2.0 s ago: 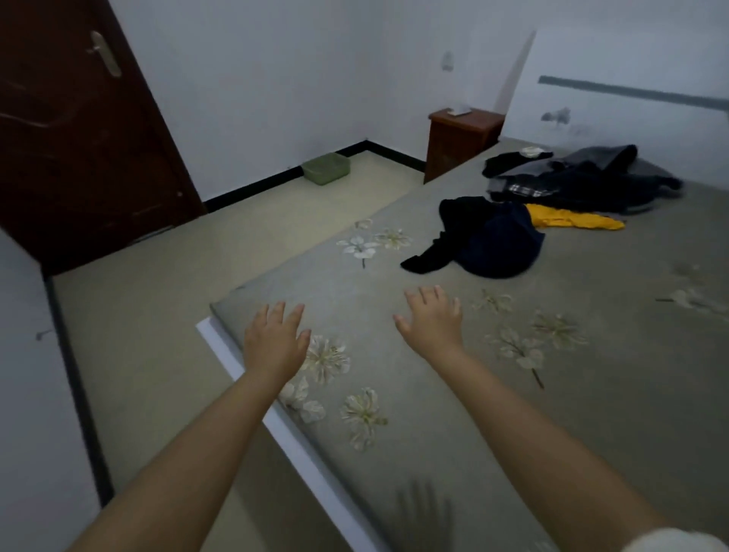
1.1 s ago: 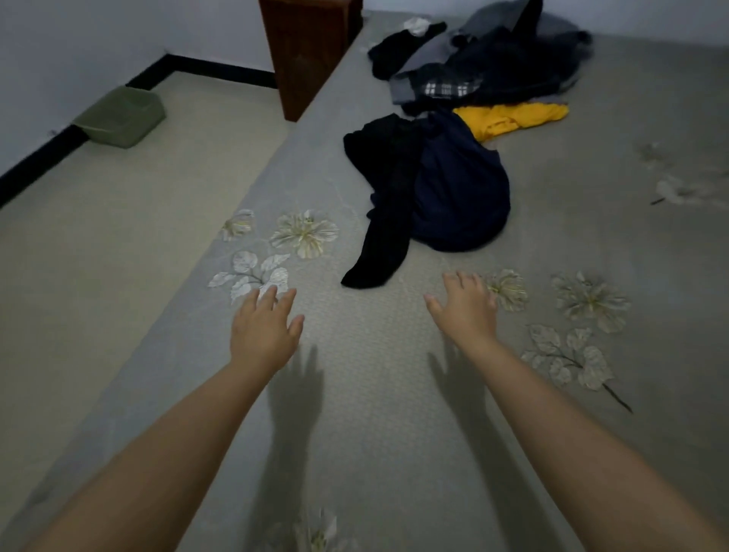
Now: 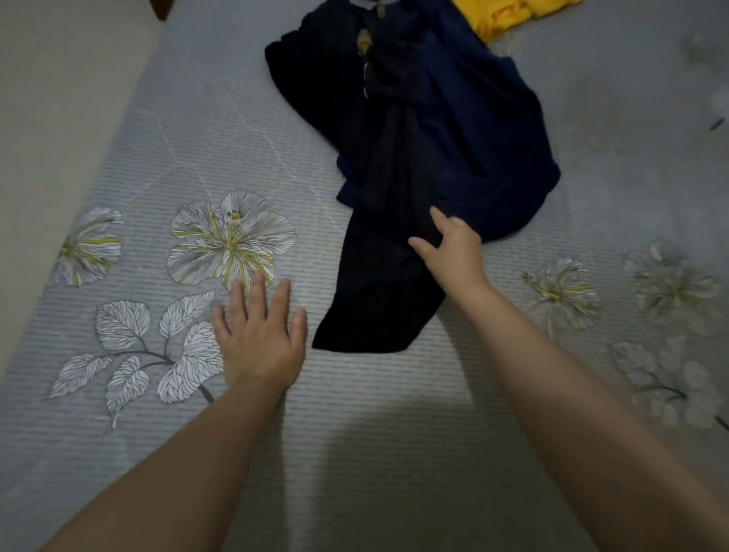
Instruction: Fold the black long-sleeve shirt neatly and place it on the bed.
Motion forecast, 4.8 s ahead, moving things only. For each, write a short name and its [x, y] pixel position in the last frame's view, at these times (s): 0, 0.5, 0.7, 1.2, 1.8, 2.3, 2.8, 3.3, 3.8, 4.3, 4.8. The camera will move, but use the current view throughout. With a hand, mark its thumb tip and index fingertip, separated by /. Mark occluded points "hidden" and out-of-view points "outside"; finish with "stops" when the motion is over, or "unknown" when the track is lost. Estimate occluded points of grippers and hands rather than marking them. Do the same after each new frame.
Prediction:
black long-sleeve shirt: [376, 182] [492, 484] [504, 495] outside outside outside outside hidden hidden hidden hidden
left hand: [296, 304]/[279, 274] [453, 453]/[431, 380] [450, 443]/[445, 389] outside outside outside/[451, 533] outside/[656, 491] unknown
right hand: [409, 237]/[434, 200] outside [578, 550]/[603, 483] outside outside outside outside unknown

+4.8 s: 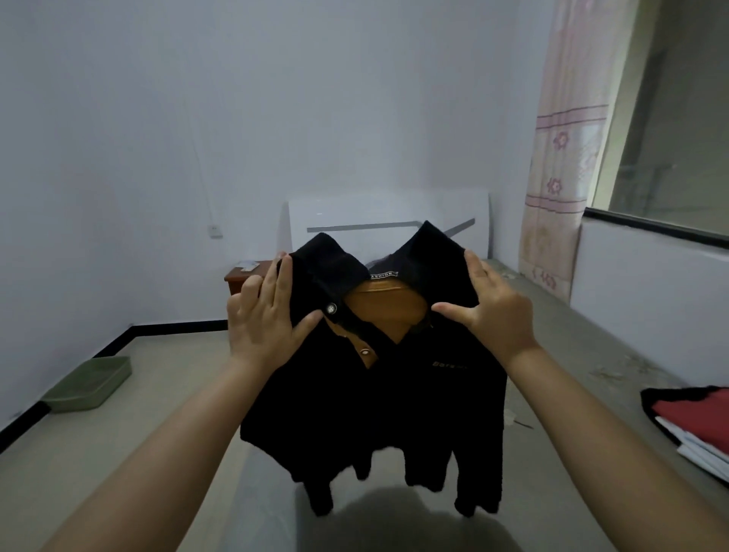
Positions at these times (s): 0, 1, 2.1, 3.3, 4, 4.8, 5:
black long-sleeve shirt: [382, 387] [399, 468] [372, 498] [406, 449] [428, 445] [423, 450] [412, 458]
left hand: [324, 294]/[282, 259] [351, 382]/[341, 359] [394, 469]/[384, 451] [450, 444]/[447, 440] [488, 456]/[475, 442] [493, 456]/[481, 440] [465, 445]/[454, 436]
right hand: [427, 300]/[467, 259] [422, 388]/[428, 356] [425, 490]/[447, 489] [528, 465]/[548, 461] [580, 459]/[589, 478] [580, 464]/[601, 463] [518, 430]/[536, 420]

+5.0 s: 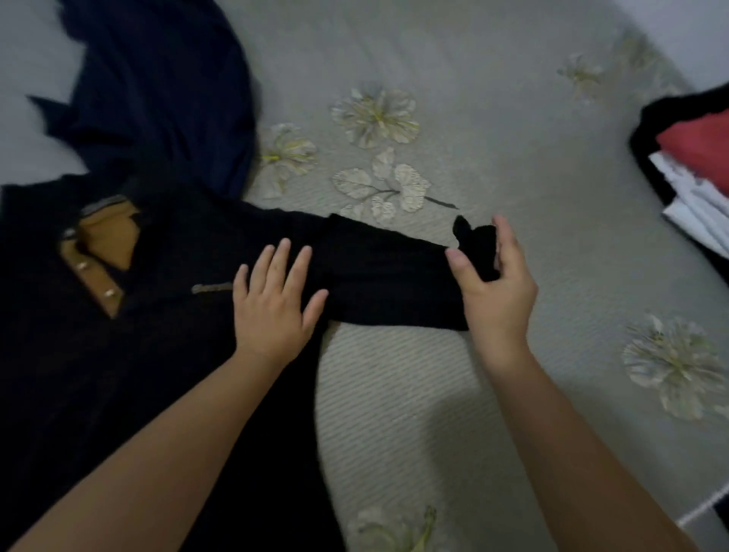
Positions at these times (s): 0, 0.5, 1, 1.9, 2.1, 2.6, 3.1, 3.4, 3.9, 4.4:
black long-sleeve shirt: [171, 381] [47, 515] outside [8, 546] [108, 472] [141, 445] [133, 418] [139, 396] [113, 400] [89, 432]
left hand: [320, 290]/[300, 261] outside outside outside [61, 324]/[21, 284] [19, 440]/outside outside outside outside outside
right hand: [447, 248]/[490, 213] outside outside [122, 401]/[134, 342] [230, 345]/[249, 304] [187, 377]/[185, 348] [288, 260]/[318, 240] [296, 247]/[308, 220] [259, 257]/[297, 215] [289, 234]/[297, 228]

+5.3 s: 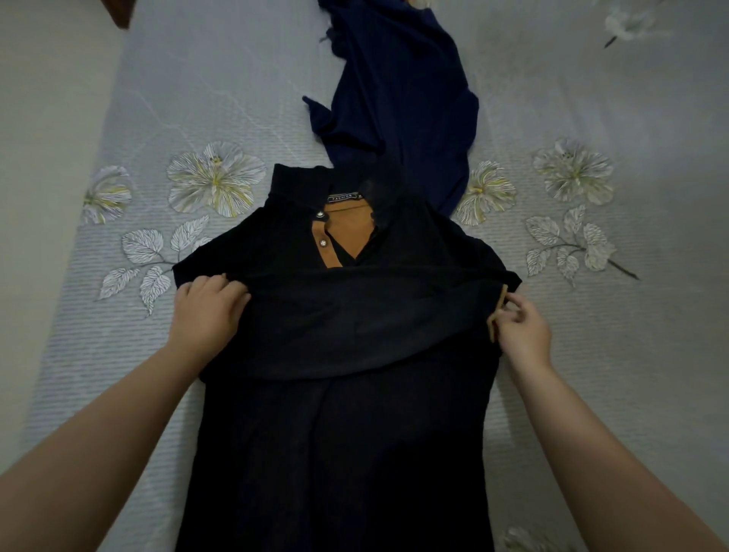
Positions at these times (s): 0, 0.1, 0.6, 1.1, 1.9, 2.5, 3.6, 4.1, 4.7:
black long-sleeve shirt: [347, 376] [347, 373] [344, 359] [344, 357] [341, 431] [368, 495] outside [378, 443] [364, 372]
left hand: [234, 300]/[231, 298] [230, 274]/[228, 273] [275, 294]/[257, 265] [266, 330]/[237, 291] outside/[180, 509] outside outside [193, 419]/[153, 377] [168, 271]/[177, 289]
right hand: [500, 312]/[504, 290] [508, 306]/[509, 281] [515, 316]/[546, 302] [429, 305]/[435, 273] outside/[497, 528] outside outside [547, 412]/[592, 377] [507, 276]/[546, 268]

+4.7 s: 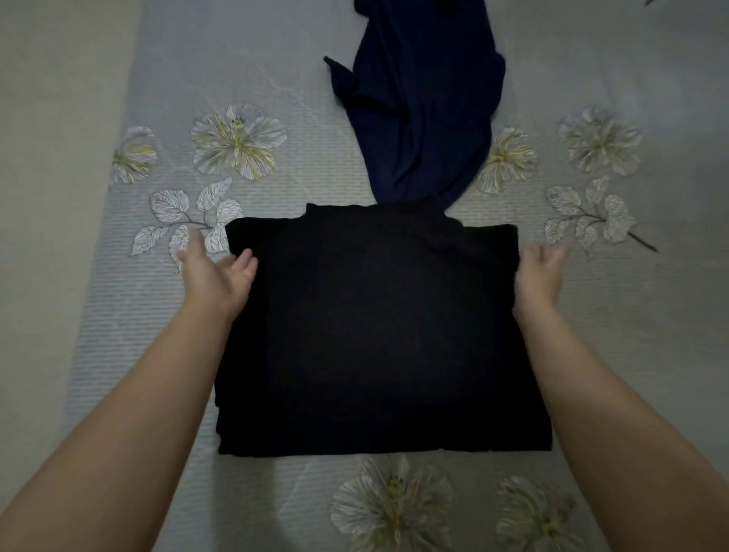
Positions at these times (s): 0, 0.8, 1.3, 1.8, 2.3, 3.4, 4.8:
black long-sleeve shirt: [382, 330] [383, 343] [388, 400] [419, 404] [571, 449] [476, 520] [474, 543]
left hand: [200, 227]/[205, 247] [230, 395]/[191, 367] [223, 475]/[185, 444] [428, 391]/[430, 350] [611, 334]/[619, 305] [435, 532]/[424, 464] [435, 510]/[435, 422]
right hand: [524, 244]/[564, 237] [551, 392]/[577, 387] [539, 452]/[604, 463] [530, 438]/[601, 431] [650, 400]/[727, 376] outside outside

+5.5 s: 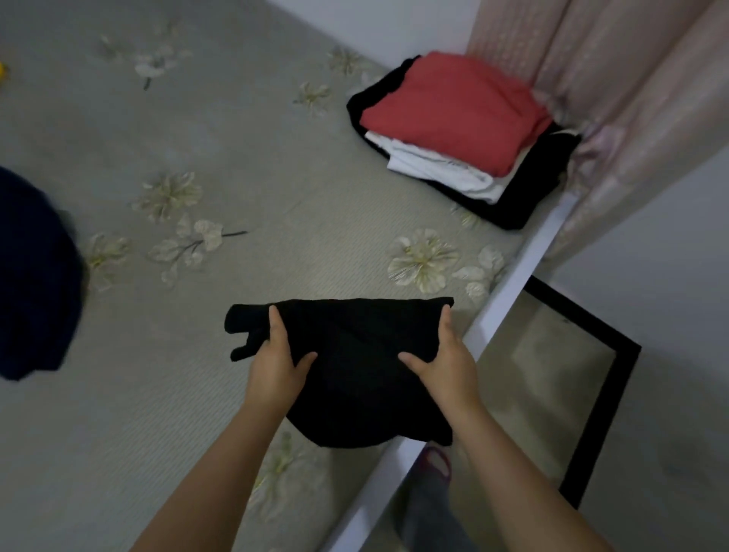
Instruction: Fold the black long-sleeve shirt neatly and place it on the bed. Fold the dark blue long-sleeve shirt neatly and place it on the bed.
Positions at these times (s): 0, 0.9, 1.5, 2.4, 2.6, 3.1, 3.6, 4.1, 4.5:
black long-sleeve shirt: [359, 364] outside [482, 66] [495, 48] hidden hidden hidden hidden hidden
dark blue long-sleeve shirt: [34, 279] [34, 279] [34, 279] [34, 279] [34, 279] [34, 279] [34, 279] [12, 261] [49, 305]
left hand: [312, 349]/[264, 301] outside [429, 105]/[410, 93] [162, 457]/[43, 502] outside outside outside outside outside
right hand: [395, 350]/[446, 297] [551, 26]/outside [497, 103]/[510, 79] [210, 283]/[142, 229] [123, 432]/[71, 374] outside [23, 385]/[22, 328] [8, 352]/[32, 324] [81, 404]/[86, 370]

